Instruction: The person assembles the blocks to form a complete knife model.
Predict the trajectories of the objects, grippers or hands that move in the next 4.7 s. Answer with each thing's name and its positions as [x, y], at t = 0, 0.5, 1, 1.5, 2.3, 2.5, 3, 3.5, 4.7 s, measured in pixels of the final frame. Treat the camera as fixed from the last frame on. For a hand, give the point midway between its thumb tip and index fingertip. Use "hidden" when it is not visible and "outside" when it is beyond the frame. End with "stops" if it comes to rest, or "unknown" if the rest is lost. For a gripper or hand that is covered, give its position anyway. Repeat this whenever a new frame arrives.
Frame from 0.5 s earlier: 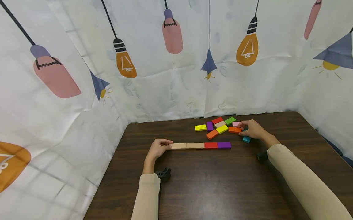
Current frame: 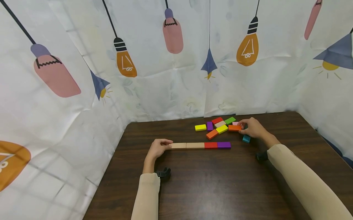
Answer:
orange block: [235, 128] [235, 129] [238, 136] [238, 143] stops
right hand: [235, 129] [235, 132] [238, 138] [239, 145] stops

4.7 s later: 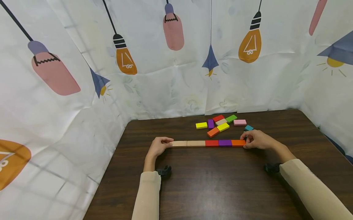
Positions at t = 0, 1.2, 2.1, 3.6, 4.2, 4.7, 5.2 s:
right hand: [239, 145] [239, 144] [241, 120] [240, 123] [241, 123] [240, 124] [238, 128]

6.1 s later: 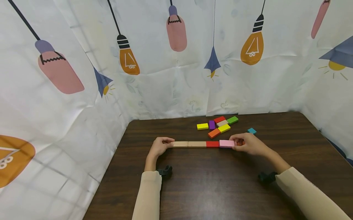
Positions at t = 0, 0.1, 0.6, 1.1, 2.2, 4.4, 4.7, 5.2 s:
pink block: [227, 144] [225, 145] [216, 153] [212, 153] [207, 152] [200, 150] stops
right hand: [227, 147] [226, 148] [217, 155] [212, 156] [207, 154] [200, 151] [200, 151] unknown

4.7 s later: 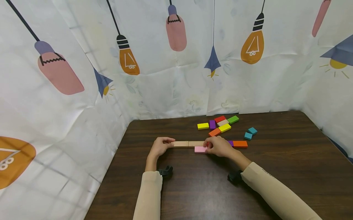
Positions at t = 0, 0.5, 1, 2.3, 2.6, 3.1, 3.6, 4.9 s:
yellow block: [225, 128] [225, 128] [225, 128] [225, 128] [225, 128] [225, 130] [224, 131] [227, 137]

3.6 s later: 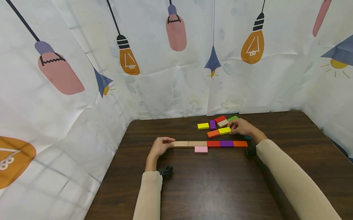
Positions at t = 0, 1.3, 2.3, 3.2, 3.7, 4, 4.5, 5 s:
yellow block: [224, 131] [227, 137] [222, 151] [218, 151] [217, 151] [216, 150] [215, 150] hidden
right hand: [225, 131] [228, 139] [223, 153] [219, 153] [218, 153] [217, 152] [215, 151] unknown

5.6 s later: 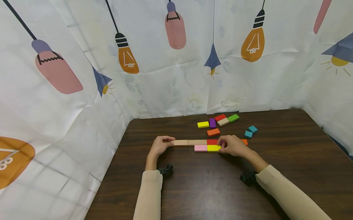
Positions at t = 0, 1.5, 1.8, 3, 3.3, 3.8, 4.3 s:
orange block: [213, 132] [213, 132] [213, 132] [214, 132] [216, 131] [223, 131] [230, 138]

